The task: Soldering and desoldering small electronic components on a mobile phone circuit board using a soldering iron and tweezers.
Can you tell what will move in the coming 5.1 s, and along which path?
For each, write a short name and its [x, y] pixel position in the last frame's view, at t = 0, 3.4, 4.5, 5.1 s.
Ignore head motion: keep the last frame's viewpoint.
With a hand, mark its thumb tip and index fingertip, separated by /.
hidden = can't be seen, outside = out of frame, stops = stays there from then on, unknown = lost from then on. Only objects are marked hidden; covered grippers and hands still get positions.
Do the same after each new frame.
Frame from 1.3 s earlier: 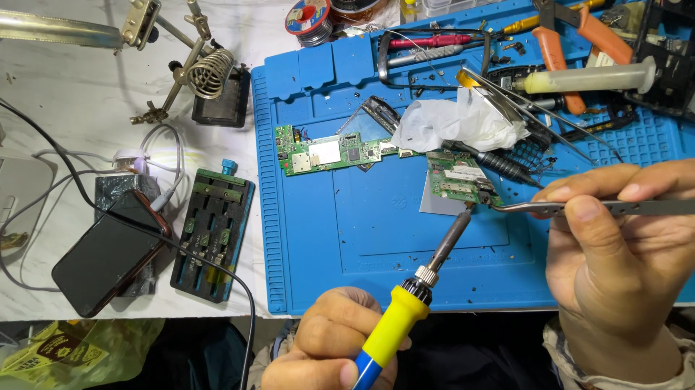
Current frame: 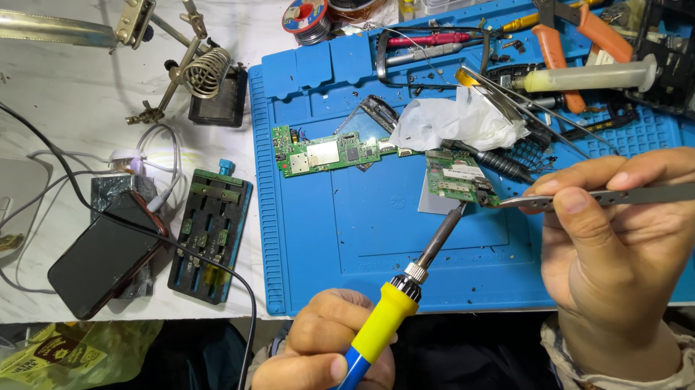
yellow and blue soldering iron: [397, 299] [307, 358] [372, 322] [374, 318]
curved metal tweezers: [604, 197] [552, 191] [602, 221] [602, 226]
small green phone circuit board with attached grey display: [458, 179] [486, 156] [454, 184] [454, 182]
left hand: [383, 364]/[336, 366] outside outside [323, 386]/[311, 385]
right hand: [566, 190]/[624, 182] [567, 201]/[566, 187] [565, 208]/[625, 206] [569, 206]/[628, 215]

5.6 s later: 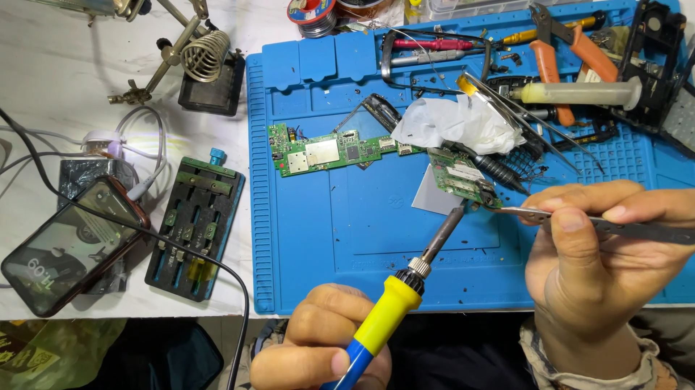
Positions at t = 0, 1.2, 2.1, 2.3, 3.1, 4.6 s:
curved metal tweezers: [599, 225] [597, 221] [603, 225] [614, 214] [607, 213] [604, 212]
small green phone circuit board with attached grey display: [460, 178] [462, 171] [480, 181] [475, 175] stops
left hand: [349, 357]/[337, 364] [368, 349]/[355, 354] [376, 362]/[340, 369] [351, 366]/[340, 367] [356, 378]/outside [366, 361]/[352, 355]
right hand: [570, 205]/[623, 216] [573, 203]/[620, 211] [615, 217]/[657, 215] [593, 198]/[640, 202] [582, 198]/[632, 202] [591, 200]/[635, 201]

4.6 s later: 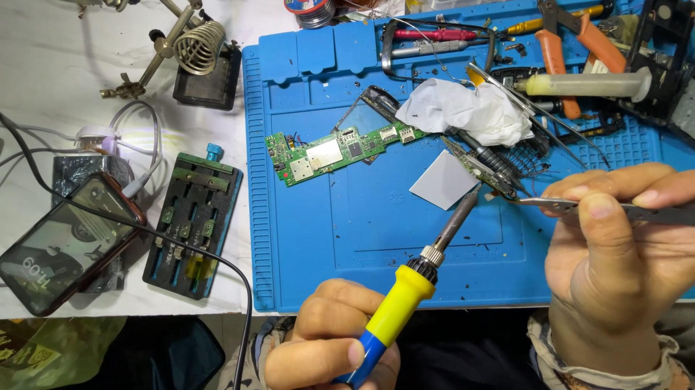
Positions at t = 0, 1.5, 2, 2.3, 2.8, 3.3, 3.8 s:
yellow and blue soldering iron: [413, 284] [412, 283] [415, 284] [421, 289] [418, 298] [392, 346] [393, 305]
curved metal tweezers: [612, 209] [604, 214] [613, 216] [617, 217] [599, 212] [595, 214] [590, 217]
left hand: [369, 366]/[355, 359] [375, 372]/[362, 389] [372, 373]/outside [384, 374]/outside outside outside outside
right hand: [599, 197]/[645, 198] [591, 198]/[637, 206] [590, 199]/[643, 205] [588, 196]/[640, 204] [612, 206]/[608, 203] [481, 179]/[466, 175] [580, 207]/[623, 211]

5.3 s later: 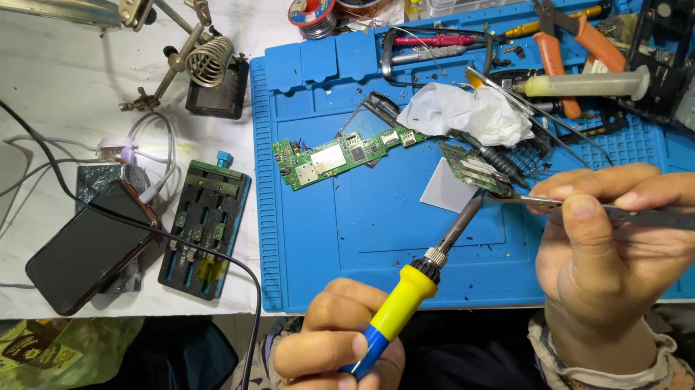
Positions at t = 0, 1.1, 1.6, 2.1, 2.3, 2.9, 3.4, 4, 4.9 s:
yellow and blue soldering iron: [416, 283] [407, 279] [414, 279] [400, 277] [397, 274] [399, 269] [406, 268] [395, 274] [398, 270]
curved metal tweezers: [608, 212] [601, 207] [604, 205] [596, 207] [585, 212] [579, 214] [579, 213] [574, 214] [579, 210]
small green phone circuit board with attached grey display: [475, 172] [472, 168] [477, 164] [465, 161] stops
left hand: [375, 364]/[360, 379] [367, 359]/[347, 380] [368, 352]/[361, 369] [359, 353]/[354, 371] [354, 358]/[343, 370] [354, 354]/[338, 361] [362, 349]/[350, 360] [347, 357]/[331, 367] [353, 356]/[339, 366]
right hand: [576, 196]/[628, 202] [588, 192]/[629, 200] [593, 188]/[635, 199] [588, 195]/[624, 200] [578, 198]/[616, 203] [571, 198]/[611, 209] [574, 198]/[610, 210] [569, 197]/[608, 208] [568, 196]/[611, 206]

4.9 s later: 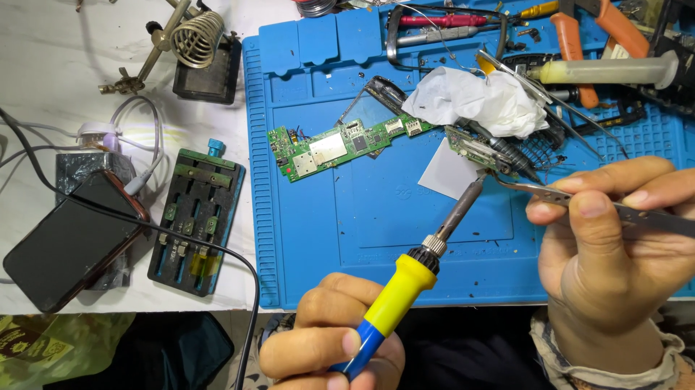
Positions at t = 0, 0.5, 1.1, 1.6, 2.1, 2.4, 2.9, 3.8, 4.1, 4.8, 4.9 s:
yellow and blue soldering iron: [414, 273] [414, 275] [421, 277] [422, 278] [412, 286] [420, 281] [426, 278] [429, 276] [427, 276] [400, 280] [390, 281]
left hand: [365, 370]/[349, 379] [367, 367]/[357, 381] [376, 365]/[370, 370] [376, 362]/[359, 356] [361, 365]/[351, 359] [368, 367]/[360, 374] [381, 365]/[370, 387] [384, 359]/[374, 369] [383, 362]/[365, 361] [354, 375]/[333, 386] [342, 374]/[325, 388]

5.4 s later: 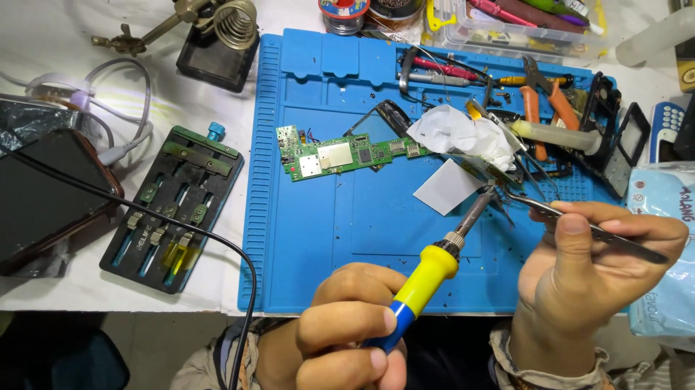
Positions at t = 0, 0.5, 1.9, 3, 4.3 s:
yellow and blue soldering iron: [438, 262] [444, 260] [471, 262] [471, 256] [461, 260]
curved metal tweezers: [589, 229] [590, 226] [600, 233] [601, 235] [590, 246]
small green phone circuit board with attached grey display: [478, 171] [479, 171] [487, 179] [490, 180] [482, 178]
left hand: [397, 353]/[375, 364] [402, 351]/[380, 357] [435, 350]/[411, 354] [454, 338]/[435, 334] [425, 337]/[407, 354]
right hand: [575, 209]/[616, 225] [572, 204]/[617, 222] [579, 214]/[623, 226] [581, 216]/[620, 228] [572, 225]/[610, 241]

